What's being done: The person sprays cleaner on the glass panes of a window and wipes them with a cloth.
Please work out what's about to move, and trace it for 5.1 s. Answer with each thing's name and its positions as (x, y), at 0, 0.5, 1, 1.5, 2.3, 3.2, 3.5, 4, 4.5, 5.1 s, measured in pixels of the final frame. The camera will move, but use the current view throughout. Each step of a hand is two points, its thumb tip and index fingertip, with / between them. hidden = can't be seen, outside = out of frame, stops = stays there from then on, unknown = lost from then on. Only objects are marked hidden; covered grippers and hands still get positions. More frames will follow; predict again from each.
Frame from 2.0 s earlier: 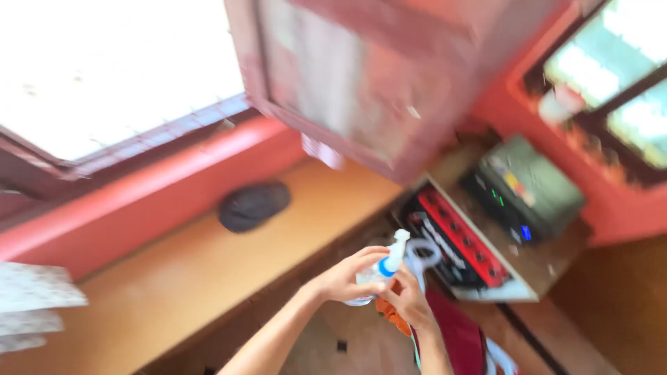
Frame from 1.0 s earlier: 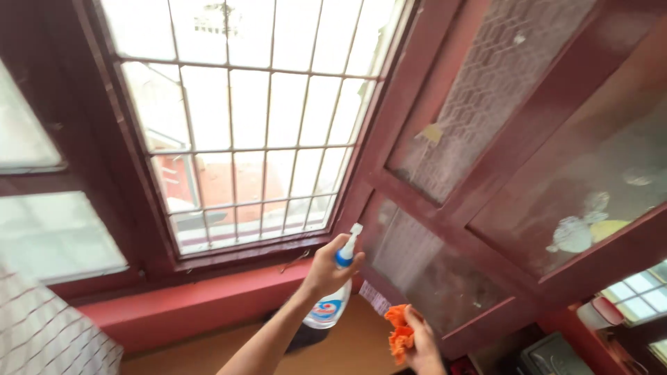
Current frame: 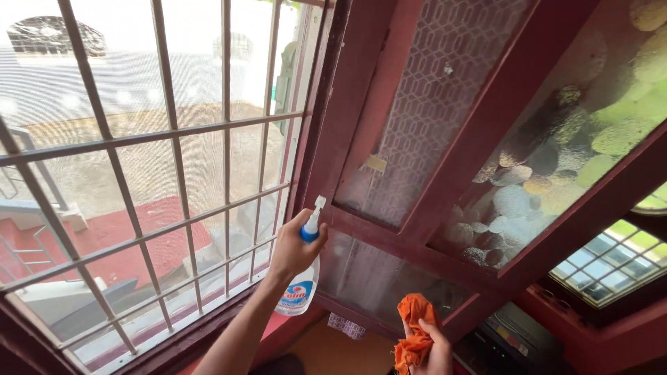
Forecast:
clear spray bottle with blue collar: (300, 272) (324, 286) (314, 262) (301, 261) (309, 271) (307, 225) (320, 195) (310, 175) (286, 172) (280, 207)
orange cloth: (414, 330) (428, 276) (423, 83) (343, 194) (394, 239) (473, 179) (458, 142) outside outside (337, 164)
left hand: (327, 224)/(316, 227) (357, 250)/(351, 250) (345, 221)/(340, 219) (329, 221)/(323, 218) (340, 229)/(333, 230) (347, 168)/(336, 173) (366, 133)/(354, 138) (357, 102)/(343, 110) (327, 99)/(316, 100) (314, 143)/(304, 148)
right hand: (423, 318)/(421, 304) (443, 269)/(448, 254) (407, 109)/(409, 81) (340, 217)/(336, 198) (408, 225)/(401, 221) (467, 188)/(488, 173) (430, 162)/(437, 141) (401, 28)/outside outside (332, 192)/(330, 172)

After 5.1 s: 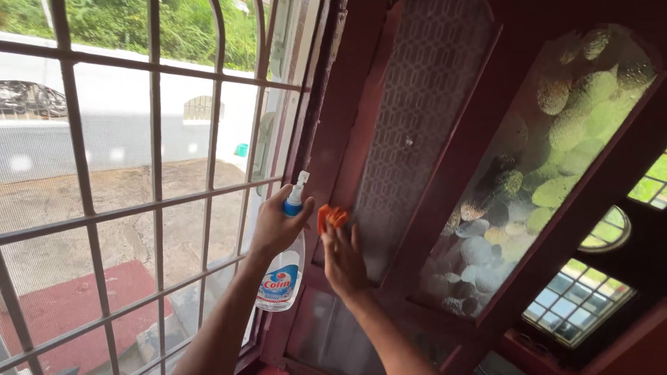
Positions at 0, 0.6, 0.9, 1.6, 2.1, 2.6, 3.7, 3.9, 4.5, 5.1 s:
clear spray bottle with blue collar: (282, 261) (297, 269) (299, 268) (325, 264) (331, 283) (332, 258) (270, 223) (267, 244) (260, 311) (278, 344)
orange cloth: (331, 218) (363, 259) (400, 219) (507, 100) (400, 279) (470, 141) (327, 27) (315, 81) (293, 243) (364, 303)
left hand: (314, 200)/(303, 205) (333, 210)/(320, 216) (338, 210)/(323, 215) (364, 205)/(352, 210) (369, 226)/(359, 228) (375, 196)/(364, 198) (306, 151)/(294, 158) (297, 173)/(286, 179) (287, 244)/(278, 247) (309, 281)/(297, 282)
right hand: (328, 244)/(326, 225) (373, 282)/(367, 267) (407, 240)/(402, 226) (491, 126)/(504, 98) (406, 301)/(402, 285) (457, 160)/(475, 131) (333, 63)/(328, 26) (325, 113)/(316, 84) (306, 263)/(295, 245) (374, 323)/(367, 306)

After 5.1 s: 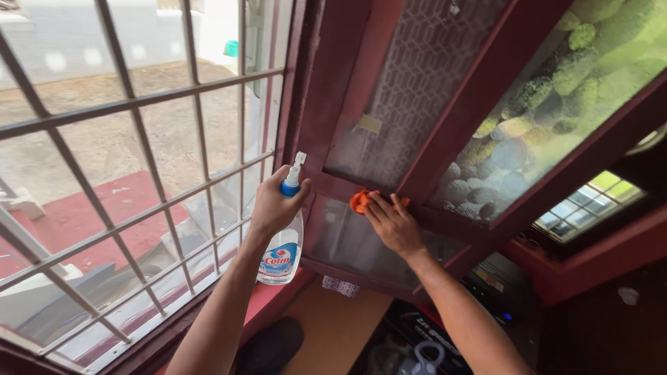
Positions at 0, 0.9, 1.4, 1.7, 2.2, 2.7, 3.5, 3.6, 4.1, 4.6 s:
clear spray bottle with blue collar: (282, 241) (366, 283) (423, 319) (414, 287) (411, 316) (395, 296) (422, 283) (413, 281) (360, 274) (376, 273)
orange cloth: (365, 202) (479, 299) (471, 295) (462, 290) (454, 285) (446, 290) (556, 235) (548, 233) (474, 222) (455, 236)
left hand: (309, 182)/(296, 182) (402, 234)/(394, 235) (463, 274)/(448, 269) (439, 245)/(434, 236) (452, 274)/(446, 264) (442, 252)/(438, 245) (467, 244)/(456, 245) (458, 242)/(448, 241) (400, 227)/(392, 223) (416, 229)/(406, 230)
right hand: (374, 220)/(367, 205) (496, 301)/(496, 281) (493, 282)/(475, 262) (475, 278)/(466, 267) (458, 272)/(459, 248) (462, 281)/(434, 268) (568, 237)/(568, 240) (560, 235)/(562, 238) (464, 231)/(474, 216) (450, 243)/(449, 230)

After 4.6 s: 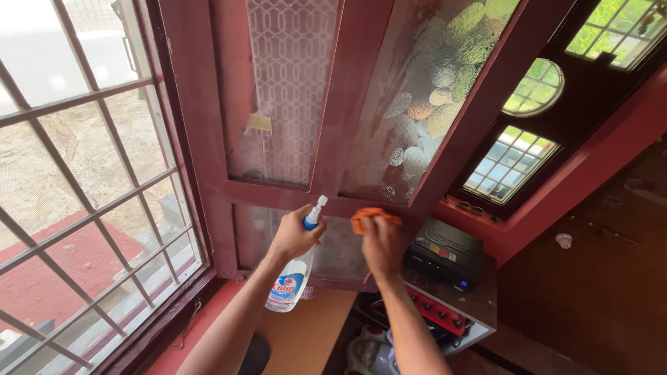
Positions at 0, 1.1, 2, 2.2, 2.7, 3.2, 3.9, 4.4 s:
clear spray bottle with blue collar: (293, 271) (243, 283) (267, 314) (272, 320) (251, 299) (316, 288) (211, 329) (189, 287)
orange cloth: (373, 219) (295, 204) (364, 219) (382, 221) (389, 225) (388, 268) (362, 261) (276, 214)
left hand: (326, 219)/(319, 222) (272, 231)/(268, 227) (292, 261)/(284, 264) (299, 268)/(290, 272) (264, 251)/(255, 261) (342, 263)/(339, 256) (230, 285)/(225, 291) (209, 253)/(202, 257)
right hand: (370, 226)/(366, 214) (291, 220)/(284, 203) (356, 227)/(354, 216) (374, 228)/(375, 218) (381, 233)/(385, 217) (395, 268)/(402, 261) (366, 261)/(378, 253) (272, 223)/(272, 209)

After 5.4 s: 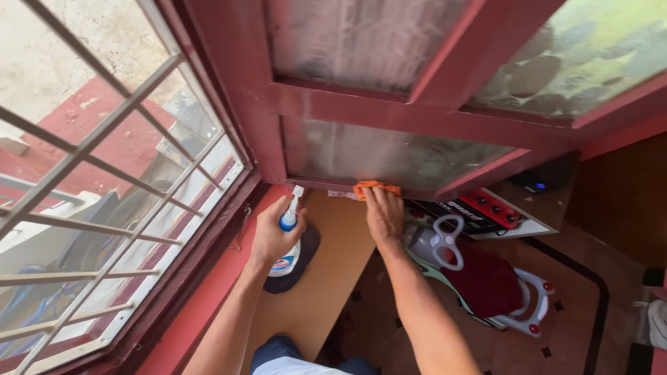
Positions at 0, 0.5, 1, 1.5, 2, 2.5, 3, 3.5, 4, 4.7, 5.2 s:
clear spray bottle with blue collar: (285, 250) (339, 250) (328, 249) (282, 251) (304, 245) (269, 246) (313, 251) (287, 260) (233, 280) (219, 272) (211, 285)
orange cloth: (375, 189) (434, 204) (404, 147) (341, 143) (462, 165) (308, 161) (438, 183) (395, 192) (300, 185) (265, 107) (250, 182)
left hand: (303, 211)/(295, 211) (364, 216)/(358, 210) (351, 211)/(342, 212) (302, 205)/(294, 206) (324, 203)/(316, 207) (286, 206)/(279, 208) (332, 213)/(326, 215) (307, 221)/(299, 226) (249, 237)/(239, 240) (231, 224)/(223, 222) (222, 240)/(214, 238)
right hand: (370, 200)/(365, 186) (442, 202)/(441, 198) (398, 146)/(415, 140) (331, 161)/(321, 140) (446, 175)/(463, 161) (300, 175)/(295, 159) (433, 192)/(433, 179) (386, 201)/(383, 189) (290, 192)/(290, 182) (256, 123)/(232, 104) (250, 197)/(237, 183)

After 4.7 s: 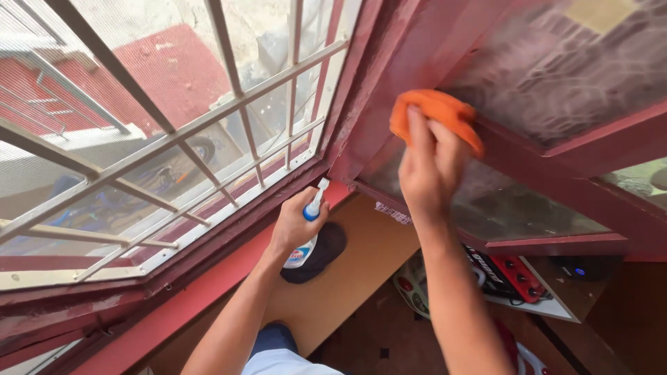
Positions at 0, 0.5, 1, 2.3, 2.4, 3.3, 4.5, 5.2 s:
clear spray bottle with blue collar: (302, 243) (288, 252) (284, 255) (290, 261) (290, 262) (304, 268) (369, 275) (296, 261)
orange cloth: (438, 117) (343, 172) (346, 187) (342, 201) (342, 202) (360, 193) (474, 255) (337, 202)
left hand: (327, 204)/(319, 200) (310, 216)/(302, 211) (306, 219)/(298, 214) (314, 226)/(305, 224) (315, 227)/(307, 225) (330, 235)/(321, 233) (398, 251)/(391, 246) (323, 229)/(315, 229)
right hand: (417, 127)/(414, 105) (337, 186)/(330, 169) (346, 207)/(347, 200) (351, 198)/(350, 187) (351, 199)/(349, 187) (358, 202)/(359, 187) (474, 259)/(487, 251) (346, 206)/(346, 194)

